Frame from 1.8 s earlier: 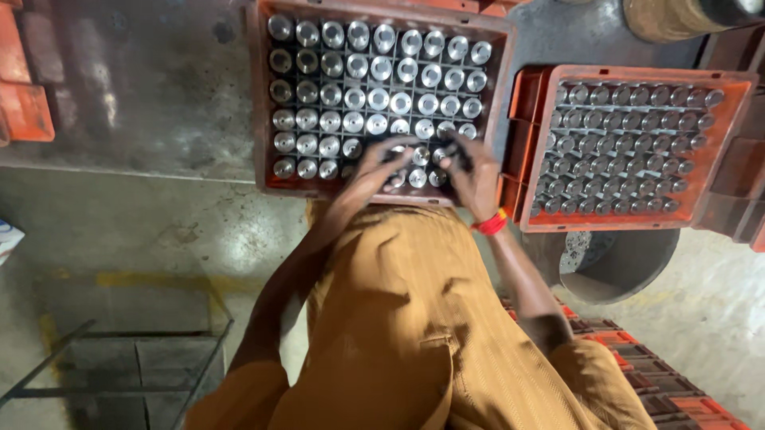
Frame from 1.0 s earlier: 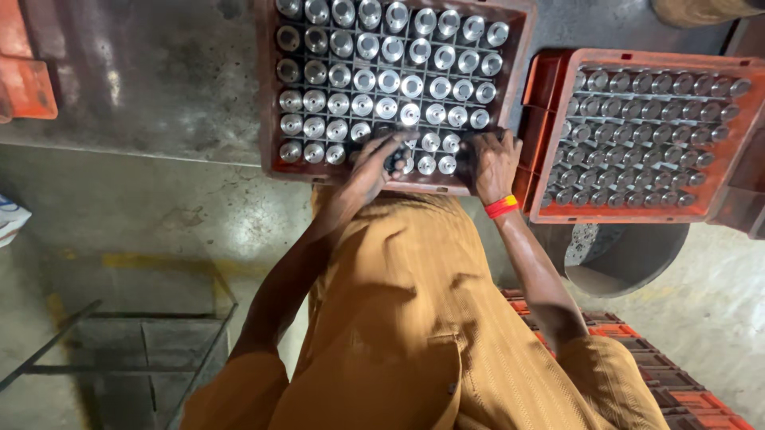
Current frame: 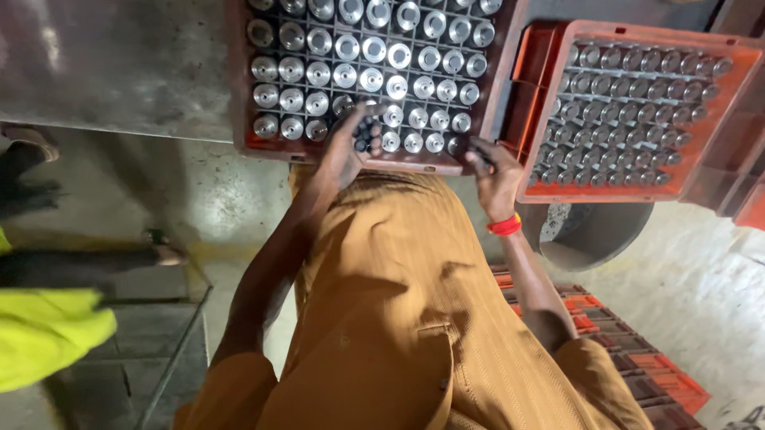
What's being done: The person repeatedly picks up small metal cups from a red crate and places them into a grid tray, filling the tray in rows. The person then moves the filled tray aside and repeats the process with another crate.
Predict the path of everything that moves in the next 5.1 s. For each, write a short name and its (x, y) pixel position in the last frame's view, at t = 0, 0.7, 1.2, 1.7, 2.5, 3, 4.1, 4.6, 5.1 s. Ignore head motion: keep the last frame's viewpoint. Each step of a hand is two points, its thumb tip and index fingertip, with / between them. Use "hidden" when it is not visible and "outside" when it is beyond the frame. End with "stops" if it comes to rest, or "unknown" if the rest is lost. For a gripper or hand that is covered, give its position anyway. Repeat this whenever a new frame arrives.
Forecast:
handful of small black parts: (365, 133) (404, 152) (367, 141) (391, 141) (389, 134) (365, 127) (371, 135) hidden hidden
left hand: (361, 107)/(383, 112) (415, 137)/(421, 134) (376, 109)/(388, 113) (403, 119)/(408, 118) (399, 108)/(400, 99) (371, 102)/(382, 106) (384, 113)/(383, 106) (378, 111)/(389, 108) (374, 69)/(375, 63)
right hand: (468, 154)/(473, 138) (424, 152)/(426, 137) (428, 155)/(430, 143) (436, 134)/(440, 122) (428, 113)/(428, 103) (437, 99)/(447, 77) (407, 127)/(411, 113) (425, 122)/(420, 104) (413, 103)/(415, 93)

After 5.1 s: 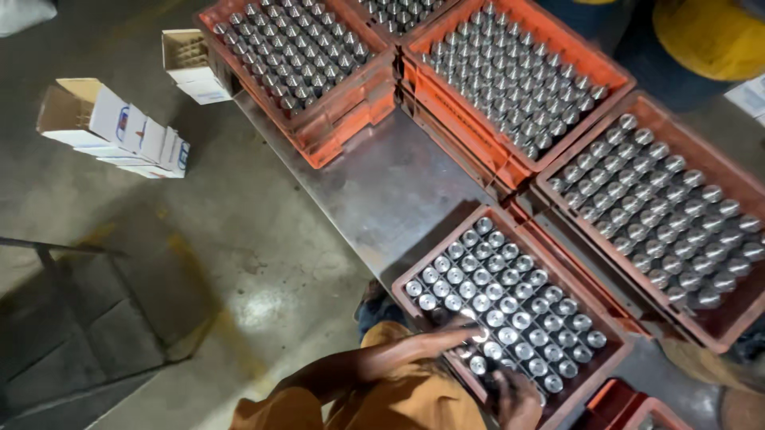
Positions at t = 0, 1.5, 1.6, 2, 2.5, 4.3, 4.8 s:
left hand: (490, 329)/(490, 327) (452, 280)/(437, 256) (446, 284)/(429, 265) (424, 260)/(413, 239) (423, 244)/(406, 225) (433, 259)/(419, 246) (432, 242)/(416, 230)
right hand: (496, 374)/(502, 369) (744, 358)/(748, 359) (750, 385)/(755, 383) outside (697, 308)/(732, 296) unknown

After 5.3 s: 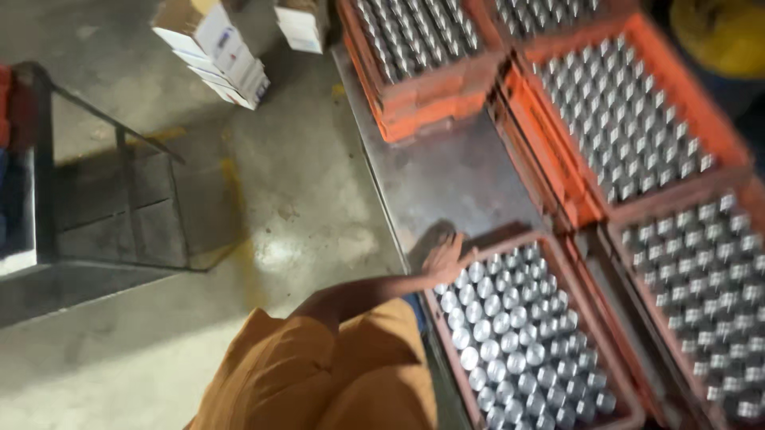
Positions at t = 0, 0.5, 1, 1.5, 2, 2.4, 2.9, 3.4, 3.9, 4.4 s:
handful of small black parts: hidden (494, 382) (459, 360) (460, 357) (460, 357) (457, 363) (455, 367) (450, 358) (448, 375) (444, 351)
left hand: (476, 251)/(462, 235) (502, 355)/(505, 373) (480, 345)/(480, 357) (477, 349)/(480, 355) (472, 346)/(474, 359) (477, 360)/(478, 366) (472, 361)/(476, 373) (466, 345)/(464, 357) (470, 363)/(465, 374) (461, 332)/(463, 337)

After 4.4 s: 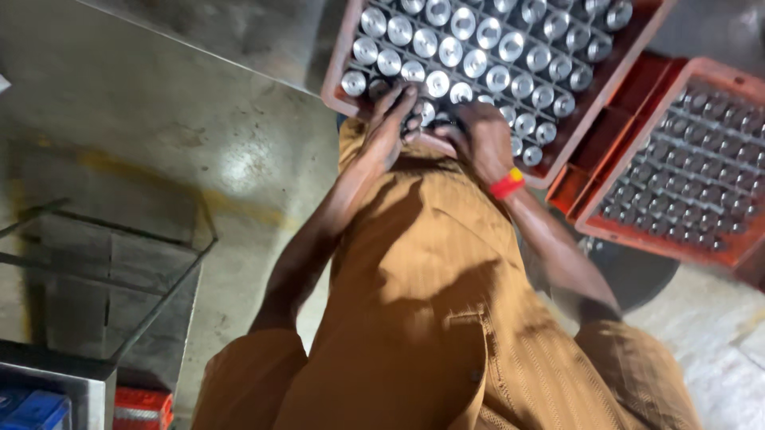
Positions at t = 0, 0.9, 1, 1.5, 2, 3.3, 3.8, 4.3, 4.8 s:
handful of small black parts: (406, 122) (427, 129) (423, 128) (406, 117) (401, 115) (400, 82) (404, 78) (388, 102) (371, 126)
left hand: (404, 87)/(412, 87) (433, 110)/(440, 102) (424, 106)/(429, 100) (412, 95)/(428, 88) (396, 92)/(406, 95) (394, 50)/(408, 42) (402, 51)/(407, 52) (424, 92)/(428, 84) (364, 98)/(367, 94)
right hand: (450, 123)/(460, 113) (468, 96)/(465, 94) (478, 92)/(478, 88) (455, 111)/(457, 91) (481, 75)/(478, 62) (445, 51)/(449, 39) (449, 79)/(440, 62) (431, 103)/(432, 88) (431, 129)/(432, 121)

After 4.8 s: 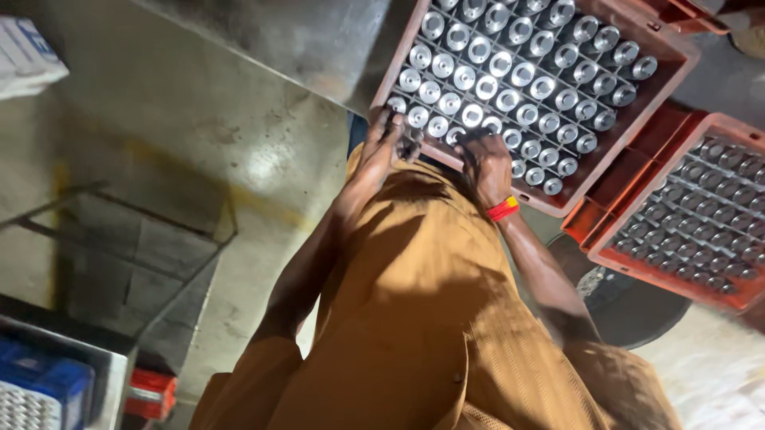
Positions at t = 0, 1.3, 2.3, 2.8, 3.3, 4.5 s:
left hand: (402, 118)/(405, 115) (409, 34)/(403, 28) (404, 2)/outside outside (401, 7)/outside (421, 84)/(434, 89)
right hand: (461, 152)/(463, 145) (478, 80)/(472, 57) unknown

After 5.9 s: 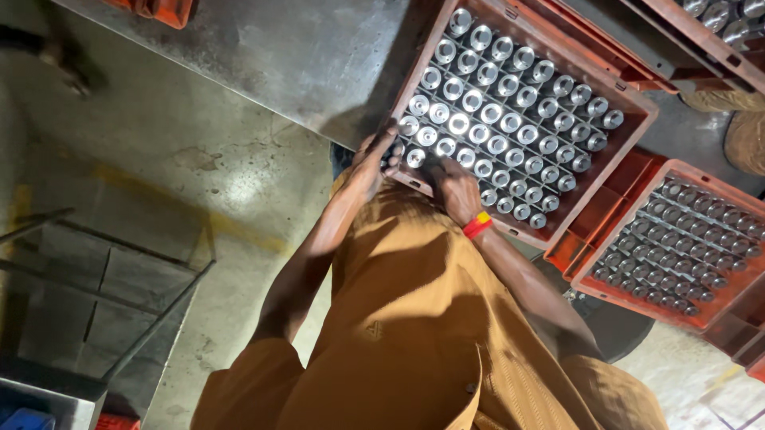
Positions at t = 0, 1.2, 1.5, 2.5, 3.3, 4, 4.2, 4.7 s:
handful of small black parts: (388, 155) (410, 178) (375, 180) (375, 173) (410, 171) (368, 163) (370, 160) (386, 170)
left hand: (393, 133)/(403, 134) (422, 174)/(422, 157) (380, 157)/(383, 166) (375, 148)/(382, 155) (406, 149)/(415, 148) (364, 141)/(373, 145) (368, 137)/(382, 136) (386, 146)/(396, 147)
right hand: (440, 179)/(431, 167) (422, 179)/(420, 169) (434, 170)/(434, 159) (462, 148)/(457, 145) (427, 160)/(425, 147) (402, 142)/(401, 137) (408, 135)/(409, 129) (423, 137)/(425, 125)

